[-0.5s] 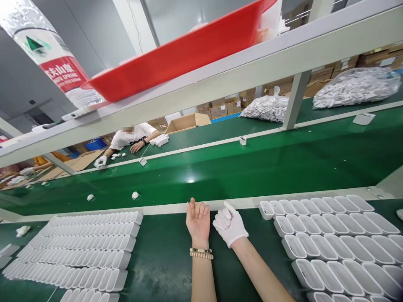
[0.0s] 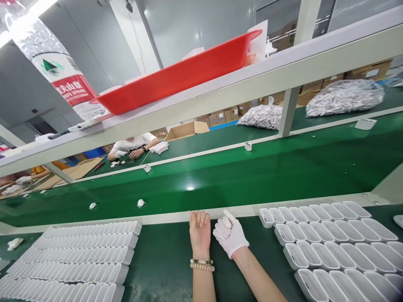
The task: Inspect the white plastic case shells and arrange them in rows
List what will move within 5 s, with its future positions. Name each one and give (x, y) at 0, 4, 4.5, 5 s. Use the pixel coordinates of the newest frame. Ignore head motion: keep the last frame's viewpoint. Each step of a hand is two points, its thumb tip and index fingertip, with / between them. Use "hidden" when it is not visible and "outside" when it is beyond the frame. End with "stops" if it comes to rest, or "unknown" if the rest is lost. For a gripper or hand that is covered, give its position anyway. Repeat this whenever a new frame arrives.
white plastic case shell: (266, 217) (266, 217) (266, 217) (206, 205)
left hand: (190, 210)/(195, 222) (270, 246)/(254, 213) (262, 231)/(257, 208) (223, 216)/(211, 195)

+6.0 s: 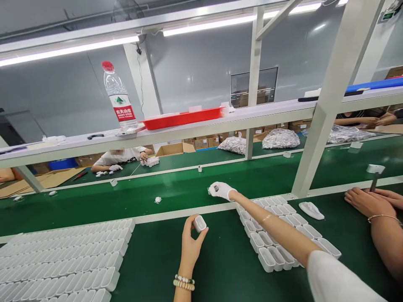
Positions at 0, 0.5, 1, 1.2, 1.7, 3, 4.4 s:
white plastic case shell: (200, 223) (212, 229) (214, 229) (215, 230) (218, 231) (224, 235) (227, 243)
small white case insert: (221, 199) (224, 215) (226, 213) (226, 214) (228, 209) (243, 207) hidden
left hand: (204, 228)/(199, 218) (217, 236)/(212, 221) (218, 237)/(216, 221) (221, 238)/(218, 223) (226, 240)/(220, 221) (230, 248)/(222, 226) (241, 261)/(232, 236)

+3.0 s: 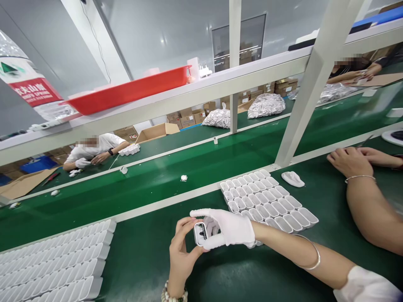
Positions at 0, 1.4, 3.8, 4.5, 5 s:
white plastic case shell: (200, 234) (199, 250) (203, 263) (201, 250) (215, 241)
small white case insert: (201, 233) hidden (209, 238) (210, 244) (218, 244)
left hand: (207, 248)/(199, 223) (219, 259)/(211, 230) (217, 253)/(209, 229) (221, 268)/(211, 231) (224, 266)/(214, 234)
right hand: (205, 263)/(188, 220) (207, 248)/(207, 258) unknown

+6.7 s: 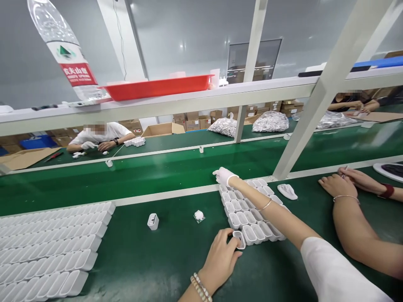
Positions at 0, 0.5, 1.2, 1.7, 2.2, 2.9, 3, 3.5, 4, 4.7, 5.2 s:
white plastic case shell: hidden (221, 176) (247, 159) (247, 159) (247, 159) (247, 159) (247, 159) (247, 159) (247, 159) hidden hidden
white plastic case shell: (239, 240) (233, 244) (233, 252) (189, 222) (191, 214) (194, 213) (195, 214) (200, 217) (208, 219) (197, 209) (172, 182)
small white case insert: (199, 216) (199, 216) (199, 216) (197, 221) (203, 229) (204, 230) (204, 231) (199, 234) (198, 238) hidden hidden
left hand: (237, 257)/(242, 254) (235, 258)/(237, 260) (239, 272)/(231, 244) (190, 234)/(188, 220) (193, 236)/(192, 219) (196, 238)/(195, 221) (197, 238)/(195, 221) (201, 246)/(197, 225) (200, 253)/(196, 227) (195, 232)/(188, 218) (197, 236)/(201, 232)

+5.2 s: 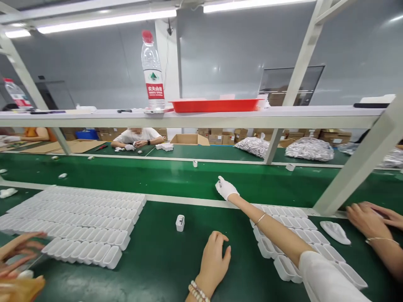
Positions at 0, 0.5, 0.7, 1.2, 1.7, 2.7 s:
white plastic case shell: (219, 186) (216, 197) stops
white case shell with insert: (180, 222) (178, 224) (178, 221) (191, 216) (214, 197) (237, 198)
left hand: (227, 249)/(231, 246) (228, 258)/(232, 252) (228, 258)/(232, 253) (230, 262)/(234, 259) (232, 259)/(229, 257) (226, 253)/(222, 244)
right hand: (215, 193)/(217, 189) (170, 221)/(171, 217) (173, 215)/(172, 218) (187, 209)/(186, 211) (207, 195)/(209, 189) (220, 249)/(217, 232)

